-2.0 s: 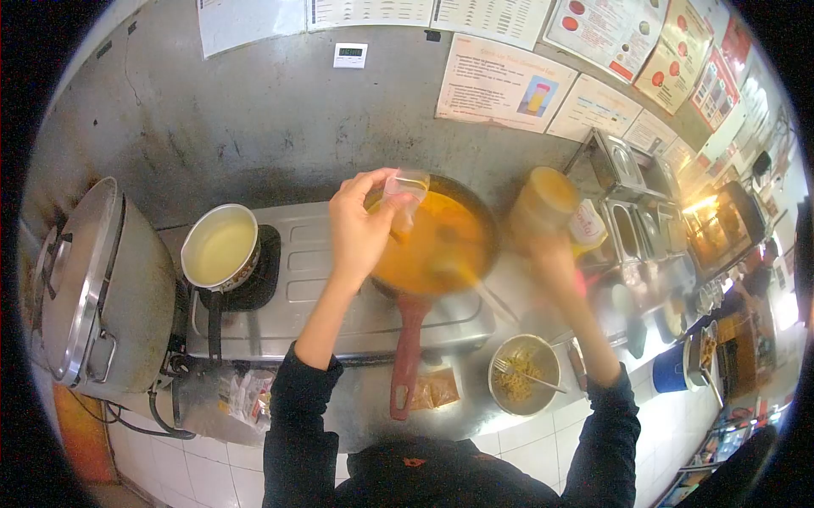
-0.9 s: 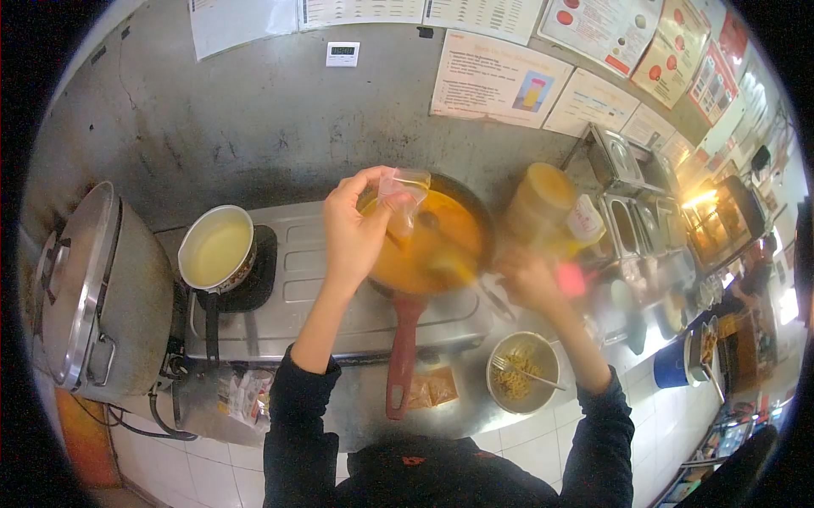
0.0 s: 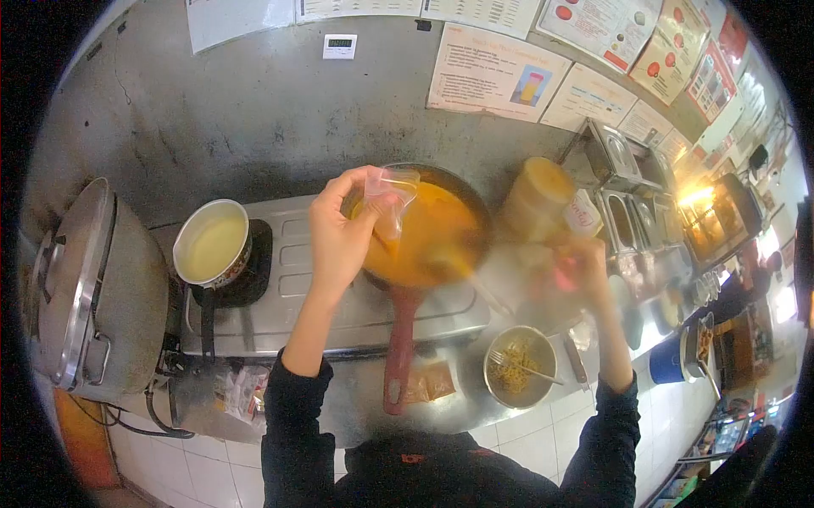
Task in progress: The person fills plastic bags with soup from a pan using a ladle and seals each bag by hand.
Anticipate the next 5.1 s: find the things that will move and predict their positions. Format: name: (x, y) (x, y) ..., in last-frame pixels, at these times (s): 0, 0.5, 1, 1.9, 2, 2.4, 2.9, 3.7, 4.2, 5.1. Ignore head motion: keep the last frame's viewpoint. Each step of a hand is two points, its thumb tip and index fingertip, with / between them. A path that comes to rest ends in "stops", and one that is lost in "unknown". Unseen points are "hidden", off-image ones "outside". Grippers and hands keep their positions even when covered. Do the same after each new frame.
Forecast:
dark long-handled ladle: (506, 244) (498, 252) (488, 258) (478, 254) stops
small clear zip bag: (390, 203) (391, 212) (397, 228) (502, 377) (519, 385) (573, 399) (552, 411) (604, 369) (480, 372) (427, 375)
left hand: (392, 198)/(380, 177) (392, 207)/(381, 187) (396, 224)/(387, 204) (508, 380)/(505, 354) (518, 382)/(520, 369) (587, 398)/(590, 395) (565, 403)/(566, 404) (619, 361)/(621, 359) (477, 369)/(474, 366) (588, 331)/(583, 320)
right hand: (556, 252)/(554, 243) (548, 262)/(545, 258) (541, 268)/(533, 261) (540, 392)/(547, 386) (552, 394)/(557, 390) (595, 403)/(600, 395) (578, 420)/(584, 414) (624, 370)/(628, 363) (636, 324)/(637, 320) (563, 442)/(557, 442)

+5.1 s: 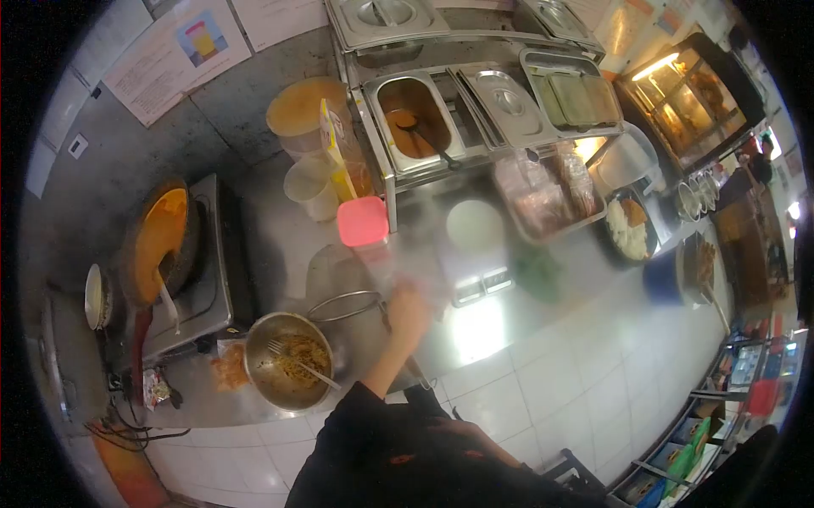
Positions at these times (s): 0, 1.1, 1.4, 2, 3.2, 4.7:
dark long-handled ladle: (178, 260) (178, 260) (178, 260) (178, 260) (178, 260) (163, 220)
small clear zip bag: hidden (203, 434) (160, 420) (138, 413) (97, 346) (80, 289)
left hand: (425, 299)/(412, 284) (193, 424)/(202, 424) (142, 415)/(139, 408) (131, 413)/(132, 405) (97, 351)/(95, 346) (81, 289)/(74, 273)
right hand: (437, 437)/(438, 432) (334, 431)/(329, 422) (177, 426)/(178, 417) (143, 409)/(140, 408) (93, 332)/(92, 328) (168, 220)/(168, 213)

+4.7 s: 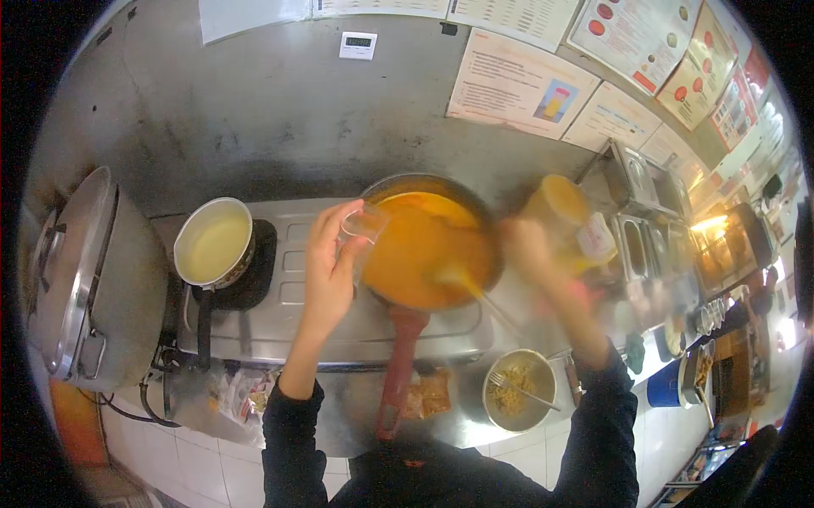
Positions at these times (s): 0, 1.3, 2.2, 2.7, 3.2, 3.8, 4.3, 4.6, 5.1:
dark long-handled ladle: (481, 230) (501, 174) (502, 169) (497, 174) (479, 239) (512, 182) (509, 178) (515, 205) (504, 259)
small clear zip bag: (361, 236) (408, 202) (423, 198) (422, 189) (409, 189) (420, 197) (431, 197) (419, 197) (418, 206)
left hand: (364, 239)/(361, 205) (413, 206)/(397, 181) (431, 187)/(414, 166) (427, 182)/(410, 161) (410, 185)/(397, 163) (423, 193)/(407, 171) (435, 191)/(420, 171) (423, 194)/(408, 173) (422, 200)/(410, 177)
right hand: (504, 237)/(494, 227) (556, 200)/(544, 190) (566, 194)/(552, 182) (571, 219)/(559, 197) (517, 250)/(506, 241) (569, 213)/(557, 198) (576, 208)/(566, 194) (567, 235)/(560, 223) (561, 284)/(553, 270)

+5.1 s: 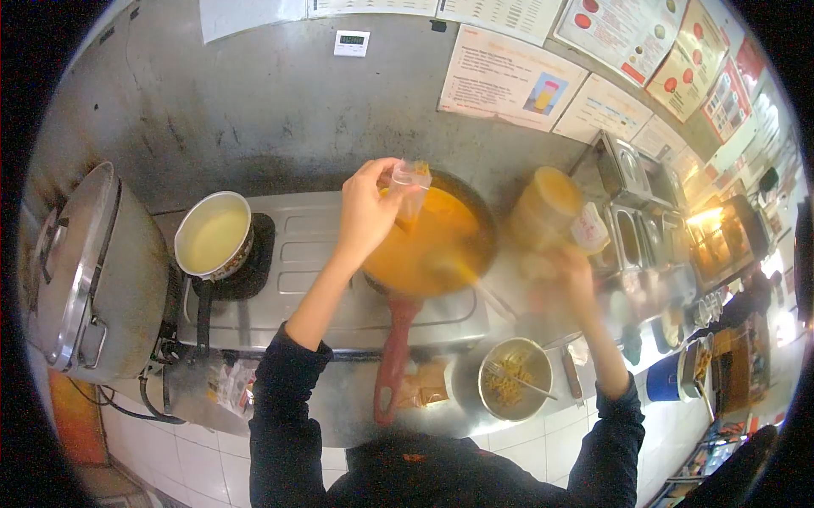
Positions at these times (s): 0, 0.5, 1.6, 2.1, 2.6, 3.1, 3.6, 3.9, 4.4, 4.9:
dark long-handled ladle: (496, 246) (483, 260) stops
small clear zip bag: (410, 192) (433, 207) (499, 399) (555, 407) (566, 401) (433, 383) stops
small clear zip bag: hidden hidden hidden hidden hidden hidden hidden (619, 345) (566, 398) (450, 442)
left hand: (412, 185)/(401, 164) (429, 204)/(423, 182) (492, 397)/(492, 395) (571, 405)/(574, 404) (583, 389)/(577, 389) (438, 383)/(432, 379) (571, 398)/(571, 385) (592, 377)/(592, 370) (564, 396)/(564, 393) (448, 445)/(447, 444)
right hand: (552, 269)/(544, 255) (520, 278)/(512, 269) (543, 409)/(561, 399) (573, 413)/(580, 405) (606, 408)/(612, 402) (626, 344)/(630, 337) (586, 332)/(584, 331) (616, 339)/(617, 335) (568, 403)/(575, 396) (451, 444)/(454, 440)

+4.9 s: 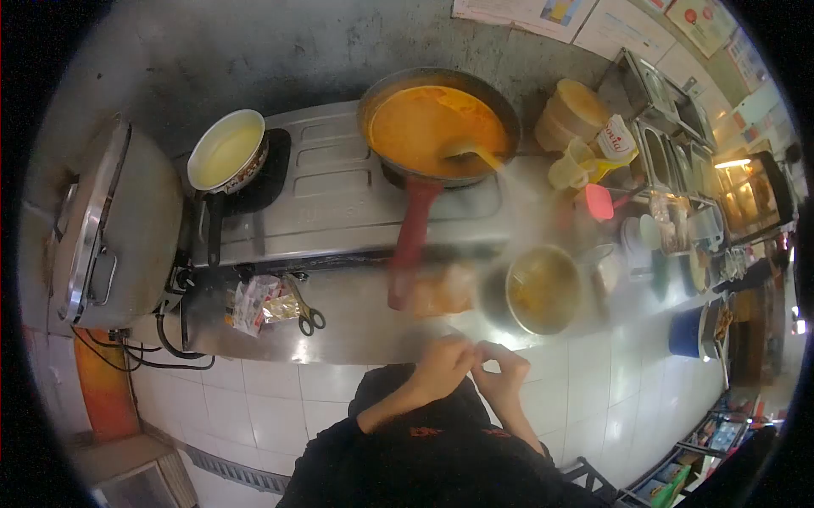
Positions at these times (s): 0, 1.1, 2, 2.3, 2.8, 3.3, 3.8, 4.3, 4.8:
dark long-handled ladle: (499, 156) (499, 156) (499, 156) (499, 156) (499, 156) (519, 148) (495, 113) (460, 121) (466, 94)
small clear zip bag: (476, 349) (439, 341) (436, 344) (472, 282) (480, 186) (359, 111) (337, 101) (322, 108) (350, 90)
left hand: (473, 353)/(472, 352) (434, 347)/(435, 342) (430, 368)/(418, 357) (431, 298)/(432, 294) (458, 187)/(478, 178) (355, 115)/(359, 87) (330, 103)/(333, 77) (317, 108)/(314, 82) (346, 87)/(341, 66)
right hand: (476, 351)/(479, 346) (439, 346)/(446, 342) (448, 363)/(447, 354) (504, 273)/(499, 271) (494, 204)/(494, 181) (553, 145)/(550, 135) (517, 123)/(513, 118) (472, 121)/(471, 119) (502, 104)/(497, 104)

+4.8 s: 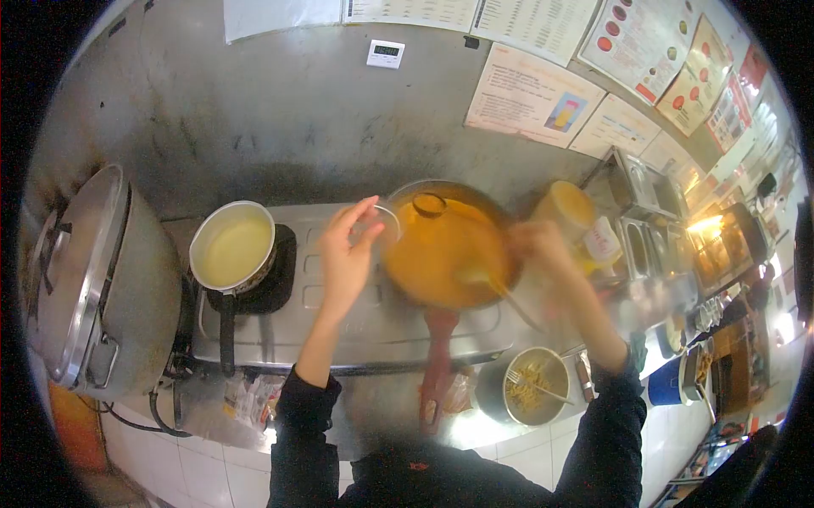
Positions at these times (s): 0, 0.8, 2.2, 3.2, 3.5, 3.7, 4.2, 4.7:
dark long-handled ladle: (478, 221) (521, 198) (476, 262) (531, 191) (538, 190) (537, 221) (523, 277) (525, 280)
small clear zip bag: (383, 229) (443, 207) (435, 196) (454, 201) (456, 198) (445, 202) (451, 227) (443, 271)
left hand: (379, 225)/(374, 200) (438, 199)/(433, 183) (428, 192)/(417, 177) (448, 195)/(439, 180) (445, 191)/(437, 178) (441, 192)/(436, 180) (447, 211)/(446, 197) (441, 254)/(440, 233)
right hand: (513, 237)/(508, 235) (571, 224)/(564, 219) (510, 275)/(505, 268) (590, 223)/(583, 213) (593, 228)/(584, 215) (570, 250)/(567, 237) (548, 297)/(542, 288) (564, 286)/(553, 277)

